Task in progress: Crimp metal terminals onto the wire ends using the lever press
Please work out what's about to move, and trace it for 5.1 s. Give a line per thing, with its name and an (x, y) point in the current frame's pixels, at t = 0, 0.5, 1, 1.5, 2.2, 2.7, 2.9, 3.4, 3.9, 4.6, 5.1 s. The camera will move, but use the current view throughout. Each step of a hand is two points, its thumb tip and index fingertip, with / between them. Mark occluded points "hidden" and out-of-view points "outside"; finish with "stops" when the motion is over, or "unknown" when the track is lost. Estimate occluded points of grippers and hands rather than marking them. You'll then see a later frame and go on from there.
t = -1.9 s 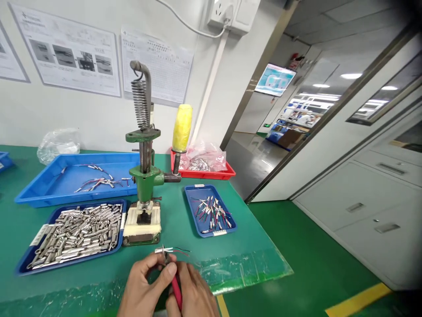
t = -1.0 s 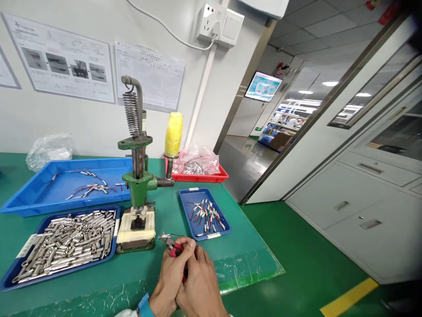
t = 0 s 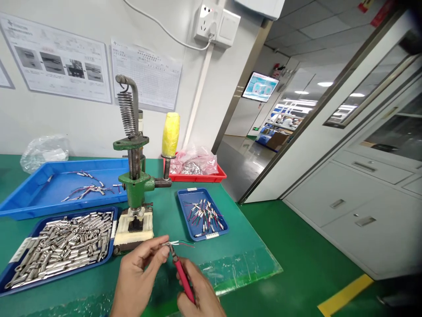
red-handled pliers: (181, 273) (181, 272) (180, 272) (180, 272) (176, 243) (177, 243) (177, 241) (196, 268) (195, 279) (195, 279) (196, 273)
small white component with wire leads: (173, 243) (174, 241) (174, 242) (174, 243) (166, 233) (167, 233) (167, 232) (188, 239) (189, 246) (189, 243) (189, 240)
silver metal sleeve: (166, 245) (166, 244) (166, 244) (166, 244) (162, 234) (162, 235) (163, 234) (181, 240) (182, 248) (182, 247) (182, 242)
left hand: (167, 249)/(167, 236) (168, 248)/(169, 239) (168, 248)/(169, 239) (168, 247)/(169, 239) (198, 236)/(196, 241) (199, 236)/(194, 240) (199, 236)/(194, 241) (182, 246)/(180, 229) (185, 252)/(183, 245) (184, 251)/(183, 243) (188, 249)/(181, 233)
right hand: (183, 298)/(170, 262) (180, 300)/(173, 254) (181, 298)/(172, 253) (182, 298)/(171, 257) (180, 263)/(177, 240) (185, 262)/(184, 240) (185, 262)/(186, 239) (199, 286)/(190, 251) (197, 308)/(183, 261) (196, 305)/(184, 257) (198, 297)/(185, 265)

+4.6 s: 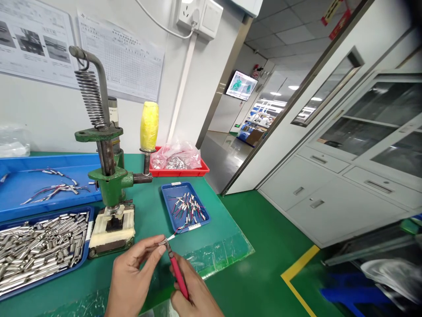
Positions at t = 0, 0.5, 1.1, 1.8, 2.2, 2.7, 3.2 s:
red-handled pliers: (177, 271) (177, 265) (164, 235) (171, 250) (153, 250) (133, 251) (147, 250)
small white component with wire leads: (170, 238) (171, 234) (154, 224) (162, 228) (123, 237) (126, 239) (139, 231)
silver metal sleeve: (162, 242) (164, 237) (149, 228) (156, 231) (115, 241) (118, 243) (122, 243)
left hand: (164, 247)/(164, 239) (168, 244)/(163, 228) (184, 224)/(181, 230) (156, 244)/(153, 237) (114, 248)/(112, 235) (114, 249)/(115, 239) (118, 248)/(120, 240)
right hand: (177, 296)/(166, 252) (179, 288)/(167, 259) (168, 255)/(169, 232) (178, 263)/(173, 250) unknown

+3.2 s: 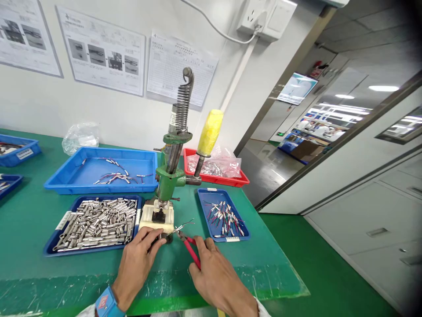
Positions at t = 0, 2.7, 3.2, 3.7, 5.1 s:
red-handled pliers: (191, 249) hidden (11, 140) stops
small white component with wire leads: (179, 228) hidden hidden hidden (162, 212)
silver metal sleeve: (164, 235) hidden (154, 255) stops
silver metal sleeve: hidden hidden hidden (131, 211) (147, 207)

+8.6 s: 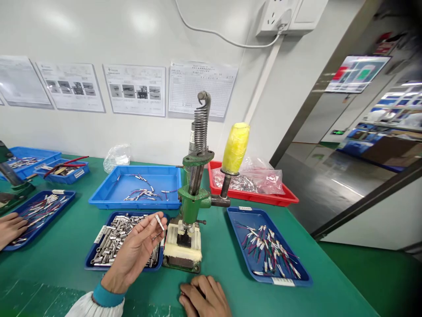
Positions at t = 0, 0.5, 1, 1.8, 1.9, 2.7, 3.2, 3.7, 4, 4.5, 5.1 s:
silver metal sleeve: hidden hidden hidden (219, 269) (216, 268) (226, 280) (229, 284) stops
left hand: (159, 220)/(161, 214) (157, 223)/(156, 219) (152, 209)/(151, 202) (158, 227)/(158, 231) (158, 228)/(158, 229) (227, 288)/(233, 285) (226, 286)/(230, 279) (226, 288)/(227, 282) outside/(222, 316) outside (227, 302)/(221, 284)

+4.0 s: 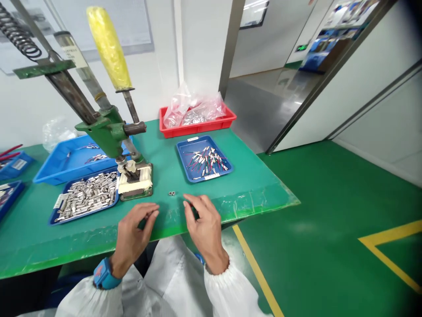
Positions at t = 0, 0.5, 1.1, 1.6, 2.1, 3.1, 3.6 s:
left hand: (157, 212)/(160, 209) (162, 221)/(167, 217) (167, 202)/(165, 194) (155, 207)/(159, 201) (146, 210)/(152, 205) (151, 211)/(157, 206) (154, 212)/(159, 206)
right hand: (187, 202)/(183, 195) (198, 217)/(193, 211) (196, 206)/(192, 204) (190, 210)/(188, 206) (175, 205)/(169, 192) (177, 198)/(175, 188) (174, 196)/(172, 186)

